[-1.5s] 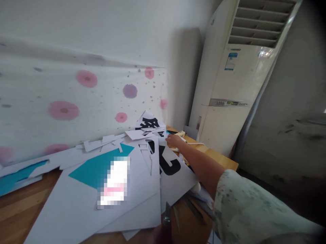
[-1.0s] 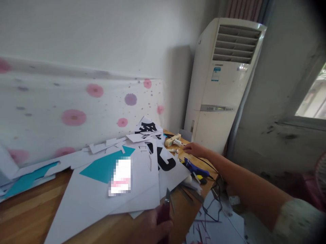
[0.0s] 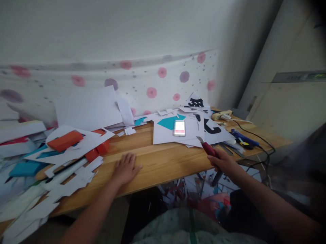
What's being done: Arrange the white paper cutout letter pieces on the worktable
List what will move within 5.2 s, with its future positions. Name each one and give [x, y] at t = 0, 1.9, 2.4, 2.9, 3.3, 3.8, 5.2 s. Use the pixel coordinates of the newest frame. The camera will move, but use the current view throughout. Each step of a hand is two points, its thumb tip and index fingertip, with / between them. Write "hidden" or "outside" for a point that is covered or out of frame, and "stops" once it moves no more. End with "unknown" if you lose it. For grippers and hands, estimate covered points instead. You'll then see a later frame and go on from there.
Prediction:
red-handled craft knife: [209, 149] [192, 153] [189, 152] [187, 151] [187, 151] hidden [186, 151]
large white paper character cutout: [71, 183] [103, 173] [124, 153] [144, 132] stops
small white paper pieces: [130, 131] [130, 131] [130, 131] [130, 129] [130, 131] [124, 147] [124, 147]
white paper sheet with cut-out holes: [81, 145] [81, 145] [81, 145] [81, 145] [81, 145] [78, 146] [73, 148]
left hand: [143, 164]/[137, 153] [93, 187]/[98, 169] unknown
right hand: [205, 157]/[205, 154] [192, 158]/[187, 153] [190, 156]/[185, 150] stops

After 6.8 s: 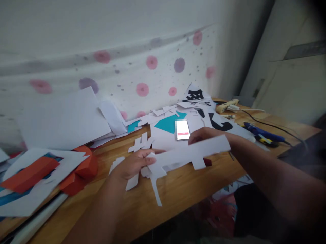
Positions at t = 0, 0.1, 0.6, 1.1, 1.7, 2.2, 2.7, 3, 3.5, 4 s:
long tapered white paper strip: [188, 155] [194, 157] [174, 138] [141, 140] [127, 151] [128, 170] [131, 178] [154, 161] [166, 132] [163, 138]
shorter white paper strip: hidden hidden [189, 124] [170, 129] [141, 154] stops
white paper sheet with cut-out holes: [43, 180] [43, 180] [43, 180] [43, 180] [43, 180] [43, 180] [43, 180] [43, 180] [43, 180] [50, 179]
long orange paper block: [31, 174] [31, 174] [31, 174] [31, 174] [31, 174] [31, 174] [31, 174] [31, 174] [31, 174] [42, 164]
left hand: [157, 159]/[161, 154] [163, 162]/[164, 162] [162, 153]/[163, 156] [138, 153]/[140, 157] [125, 167]/[117, 161] [138, 196]/[142, 197] [143, 209]/[145, 211] [121, 190]/[123, 180] outside [54, 164]/[32, 162]
right hand: [195, 146]/[191, 146] [196, 147]/[191, 147] [190, 134]/[191, 141] [170, 134]/[174, 140] [143, 162]/[145, 161] [153, 209]/[155, 213] unknown

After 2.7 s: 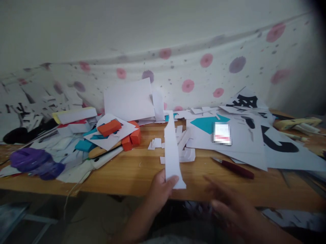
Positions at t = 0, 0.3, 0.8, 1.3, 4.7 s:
long tapered white paper strip: [172, 152] [190, 148] [204, 129] [204, 133] [204, 133]
long orange paper block: [110, 127] [110, 127] [110, 127] [115, 123] [149, 132]
left hand: [180, 177]/[178, 180] [160, 159]/[160, 153] [109, 170]/[111, 172] [121, 125]/[112, 119] unknown

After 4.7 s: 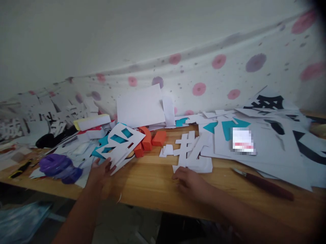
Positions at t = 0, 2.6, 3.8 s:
right hand: [180, 185]/[173, 183] [224, 209]/[220, 214] [135, 177]/[142, 160]

